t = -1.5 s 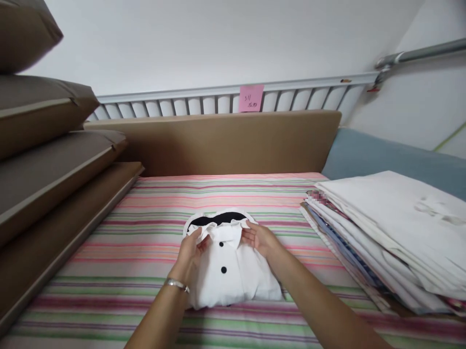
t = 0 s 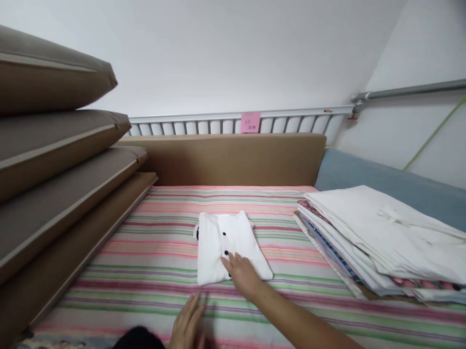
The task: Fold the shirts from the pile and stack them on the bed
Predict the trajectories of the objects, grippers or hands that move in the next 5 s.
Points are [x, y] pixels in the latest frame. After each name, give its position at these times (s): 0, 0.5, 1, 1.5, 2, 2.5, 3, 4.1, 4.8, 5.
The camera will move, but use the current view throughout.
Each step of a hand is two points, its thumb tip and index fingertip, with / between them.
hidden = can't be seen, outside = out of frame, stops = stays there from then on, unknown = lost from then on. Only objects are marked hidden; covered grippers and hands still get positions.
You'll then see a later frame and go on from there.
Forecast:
white shirt with black collar: [229, 246] [213, 248] [222, 260] [241, 285] [242, 285] [253, 298] [250, 293] stops
left hand: [196, 325]/[205, 303] [194, 340]/[196, 315] [149, 341]/[155, 323] [188, 298]/[183, 293] [207, 279]/[203, 281] [223, 250]/[222, 248] [190, 269]/[187, 267] [210, 257]/[210, 253] [214, 253]/[211, 248] [222, 267]/[213, 250]
right hand: [235, 273]/[221, 259] [208, 229]/[203, 225] [239, 241]/[231, 246] [271, 257]/[267, 269] [265, 263]/[265, 263] [287, 309]/[283, 308] [301, 296]/[300, 297] [265, 253]/[260, 246] [265, 244]/[263, 243] [260, 243]/[258, 240]

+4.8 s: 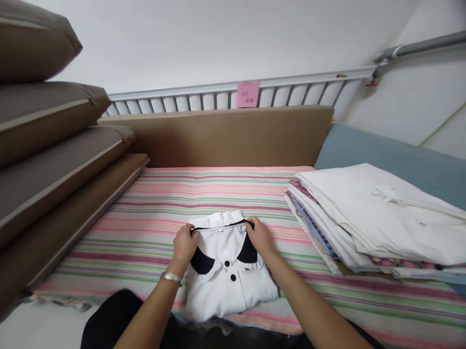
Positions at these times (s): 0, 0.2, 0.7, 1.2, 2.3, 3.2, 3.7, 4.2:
left hand: [195, 231]/[193, 226] [201, 244]/[194, 229] [226, 274]/[221, 251] [227, 273]/[222, 252] [188, 281]/[189, 286] [188, 274]/[188, 284] [188, 274]/[191, 280] [188, 275]/[190, 279]
right hand: [247, 223]/[245, 222] [243, 223]/[242, 219] [238, 263]/[241, 243] [232, 266]/[237, 247] [267, 273]/[269, 284] [264, 268]/[264, 277] [263, 266]/[267, 278] unknown

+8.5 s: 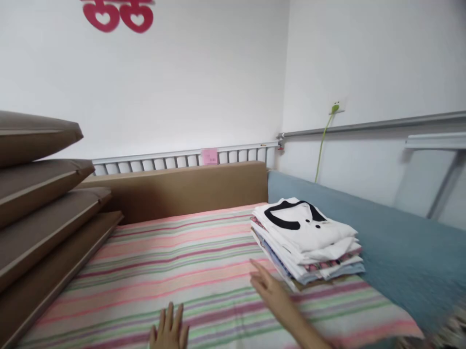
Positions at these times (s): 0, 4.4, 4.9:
white shirt with black collar: [304, 223] [167, 244] hidden
left hand: [179, 331]/[181, 310] [154, 205]/[152, 208] unknown
right hand: [254, 277]/[250, 259] [272, 300]/[265, 286] [271, 304]/[265, 288]

